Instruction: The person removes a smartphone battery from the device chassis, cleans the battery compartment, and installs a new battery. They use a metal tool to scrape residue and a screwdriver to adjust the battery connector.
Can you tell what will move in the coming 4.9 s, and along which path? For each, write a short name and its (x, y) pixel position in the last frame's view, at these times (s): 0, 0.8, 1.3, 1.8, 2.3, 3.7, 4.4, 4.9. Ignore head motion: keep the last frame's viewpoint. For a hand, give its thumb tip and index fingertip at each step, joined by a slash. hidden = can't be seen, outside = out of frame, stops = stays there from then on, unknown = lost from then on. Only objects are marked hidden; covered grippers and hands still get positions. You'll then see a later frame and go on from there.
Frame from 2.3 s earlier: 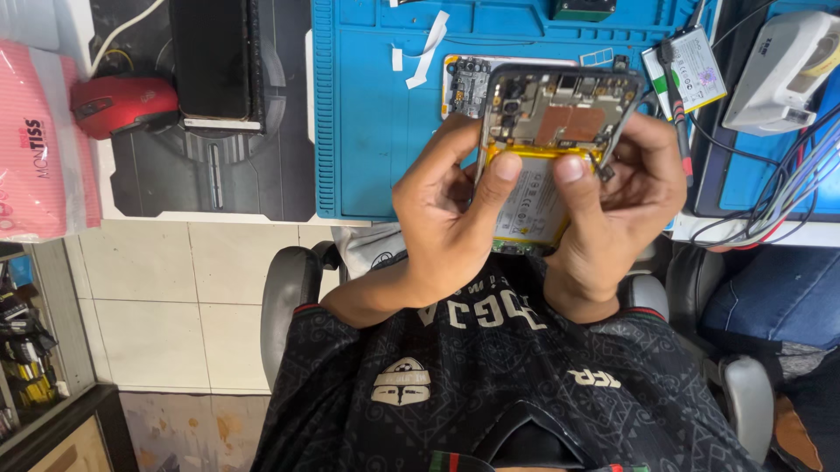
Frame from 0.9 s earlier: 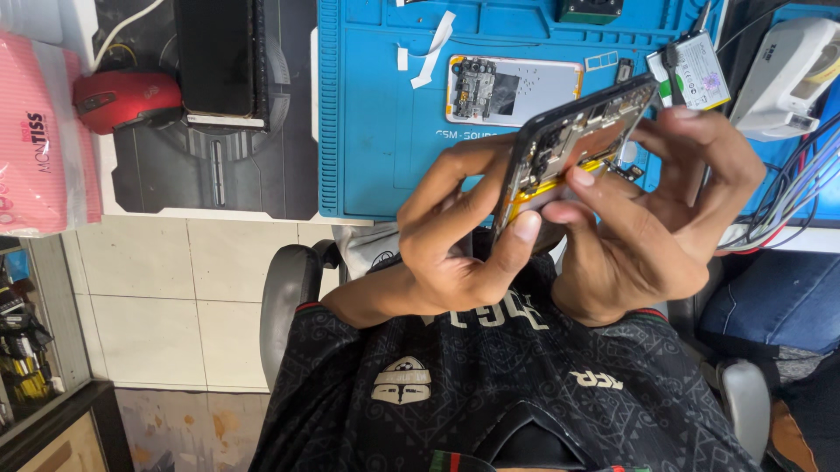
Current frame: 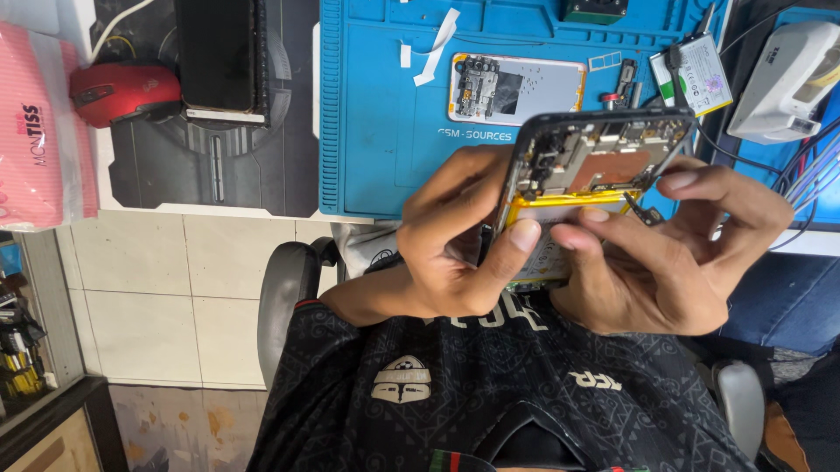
open smartphone chassis: (584, 190) (571, 193) (561, 182) (561, 178) (566, 182) (600, 171) (588, 170) (574, 170)
yellow-edged phone battery: (562, 236) (556, 239) (550, 226) (548, 219) (547, 223) hidden hidden hidden
left hand: (525, 223)/(523, 158) (519, 213)/(514, 143) (511, 196)/(504, 132) (511, 199)/(508, 129) (512, 200)/(514, 135) (546, 203)/(549, 171) (532, 196)/(535, 168) (523, 199)/(520, 165)
right hand: (548, 221)/(595, 215) (569, 237)/(601, 186) (612, 203)/(679, 194) (604, 197)/(669, 163) (612, 195)/(650, 188) (575, 163)/(597, 170) (566, 160)/(582, 172) (528, 195)/(571, 191)

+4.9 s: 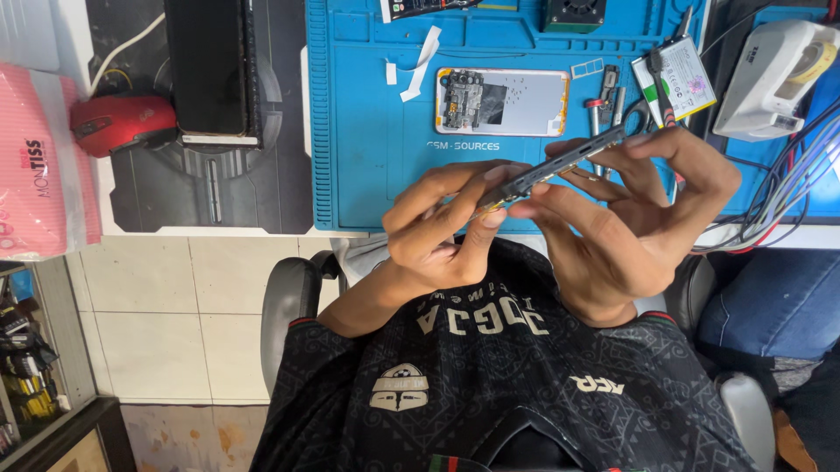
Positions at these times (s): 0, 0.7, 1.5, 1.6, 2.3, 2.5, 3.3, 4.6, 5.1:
open smartphone chassis: (551, 170) (530, 152) (474, 109) (463, 109) (475, 150) (477, 158) (471, 169) (470, 160) (471, 161)
yellow-edged phone battery: hidden (514, 178) (479, 126) (474, 126) (493, 161) (494, 167) (489, 169) (488, 161) (489, 162)
left hand: (504, 201)/(499, 168) (488, 183)/(476, 139) (456, 131)/(442, 93) (452, 135)/(428, 96) (483, 191)/(469, 106) (484, 203)/(450, 99) (490, 202)/(453, 135) (493, 192)/(450, 125) (492, 193)/(453, 130)
right hand: (509, 197)/(548, 191) (509, 172)/(546, 156) (577, 131)/(583, 110) (625, 115)/(636, 104) (609, 166)/(617, 136) (614, 167)/(627, 144) (540, 137)/(542, 129) (530, 134)/(543, 131) (531, 135)/(544, 131)

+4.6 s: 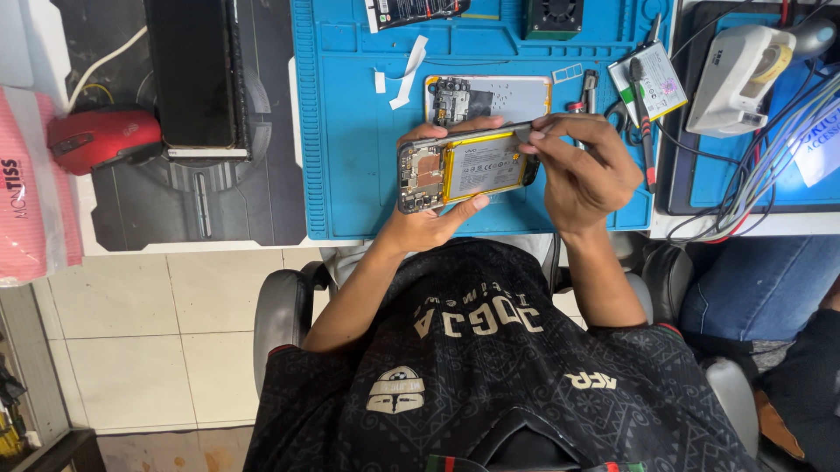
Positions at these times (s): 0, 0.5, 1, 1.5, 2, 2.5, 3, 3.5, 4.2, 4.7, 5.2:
open smartphone chassis: (469, 165) (470, 166) (472, 166) (477, 171) (481, 175) (467, 174) (472, 180) (474, 178) (479, 177) stops
yellow-edged phone battery: (486, 165) (487, 166) (487, 166) (495, 171) (500, 176) (484, 175) (489, 181) (489, 178) (496, 178) stops
small thin metal pry blade: (521, 132) (524, 133) (520, 133) (520, 135) (520, 136) (520, 137) (504, 150) hidden hidden hidden hidden
left hand: (490, 195)/(449, 132) (490, 196)/(452, 136) (489, 195)/(453, 140) (489, 198)/(466, 141) (494, 209)/(472, 136) (488, 206)/(470, 140) (492, 209)/(483, 147) (486, 208)/(471, 144) (493, 209)/(480, 146) (495, 211)/(485, 142) (487, 222)/(476, 140)
right hand: (523, 139)/(537, 135) (524, 139)/(538, 135) (520, 136)/(532, 132) (533, 127)/(538, 120) (536, 145)/(536, 140) (522, 133)/(539, 134) (503, 151)/(523, 150) (495, 138)/(511, 132) (502, 139)/(511, 133) (515, 136)/(515, 133) (500, 157)/(499, 139)

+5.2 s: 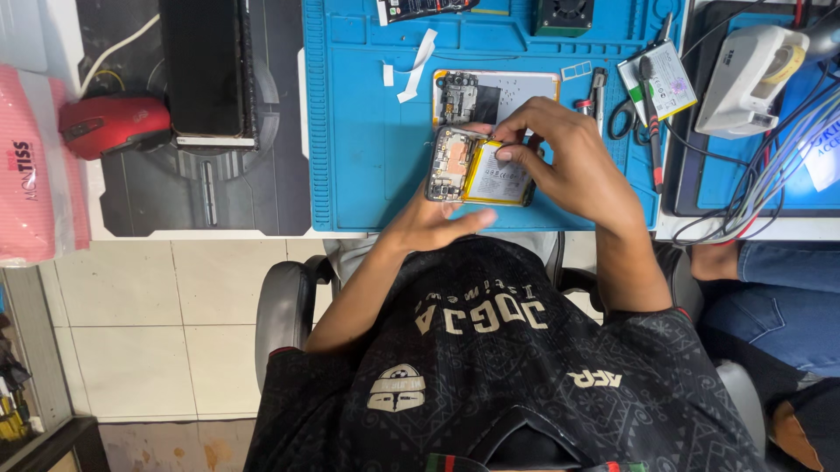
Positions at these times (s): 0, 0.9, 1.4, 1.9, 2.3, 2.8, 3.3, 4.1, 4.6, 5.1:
yellow-edged phone battery: (500, 174) (484, 182) (482, 184) (481, 187) (486, 192) (487, 205) (488, 194) (491, 176) (494, 176) (507, 180)
left hand: (490, 216)/(481, 135) (460, 155)/(454, 126) (452, 156)/(452, 130) (450, 155)/(452, 129) (451, 154)/(452, 134) (450, 151)/(451, 132) (462, 179)/(448, 122) (452, 190)/(443, 184) stops
right hand: (504, 152)/(504, 133) (487, 164)/(490, 152) (483, 170)/(487, 155) (482, 176)/(487, 162) (488, 199)/(484, 180) (492, 217)/(490, 198) (501, 206)/(500, 186) (505, 179)/(505, 161) (510, 172)/(512, 159) (527, 163)/(528, 155)

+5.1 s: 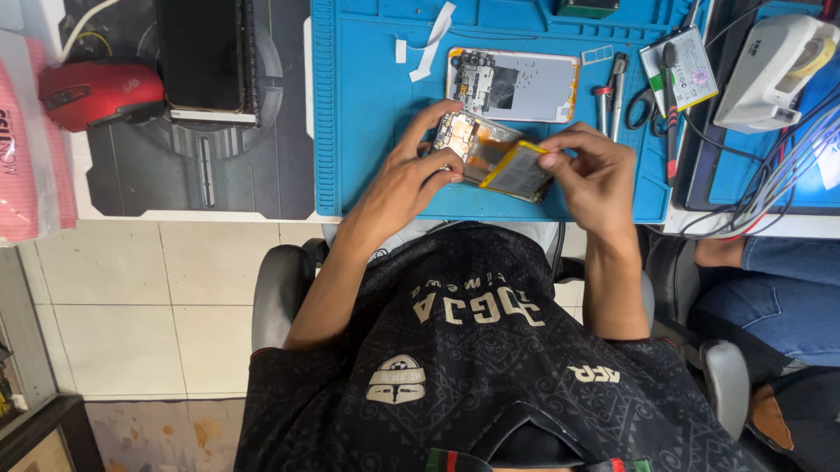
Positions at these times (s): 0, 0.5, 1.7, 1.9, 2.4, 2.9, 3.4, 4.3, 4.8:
open smartphone chassis: (491, 155) (493, 160) (494, 173) stops
yellow-edged phone battery: (518, 172) (617, 137) (564, 131) (559, 136) (555, 138) (554, 137) (552, 132) (543, 147) (554, 134)
left hand: (462, 178)/(456, 173) (464, 187)/(454, 179) (518, 141)/(524, 109) (518, 141)/(540, 109) (534, 150)/(534, 113) (513, 133)/(532, 116) (510, 130)/(525, 110) (406, 24)/(398, 23) (458, 117)/(461, 86)
right hand: (540, 155)/(542, 146) (630, 126)/(628, 118) (558, 97)/(523, 90) (547, 106)/(523, 101) (547, 110)/(521, 98) (538, 116)/(514, 111) (536, 111)/(514, 109) (526, 126)/(501, 135) (541, 106)/(521, 103)

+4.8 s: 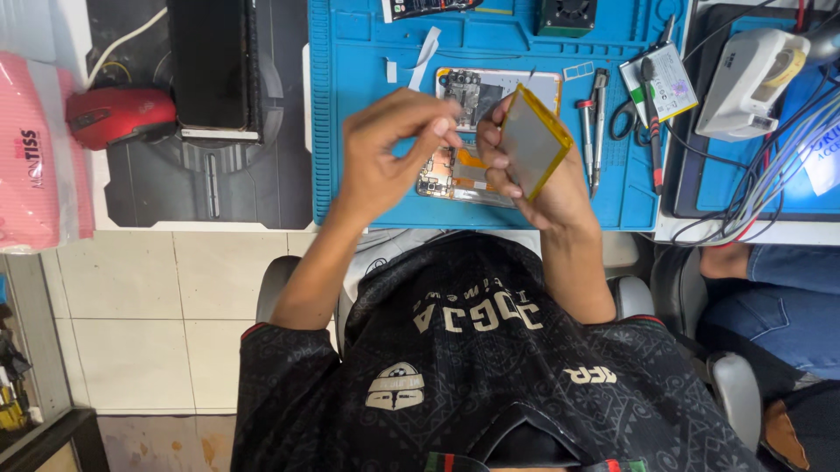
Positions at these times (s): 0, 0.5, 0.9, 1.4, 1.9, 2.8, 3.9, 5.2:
yellow-edged phone battery: (534, 142) (521, 152) (520, 149) (514, 154) (521, 151) (522, 145) (536, 174) (527, 120)
left hand: (443, 128)/(443, 99) (483, 140)/(485, 113) (485, 154)/(499, 113) (488, 133)/(480, 123) (491, 139)/(492, 124) (471, 120)/(489, 106) (421, 87)/(432, 71) (375, 121)/(349, 123)
right hand: (521, 117)/(502, 115) (509, 129)/(484, 122) (506, 128)/(484, 113) (500, 130)/(475, 126) (504, 130)/(489, 129) (500, 132)/(486, 120) (522, 148)/(490, 177) (557, 88)/(549, 88)

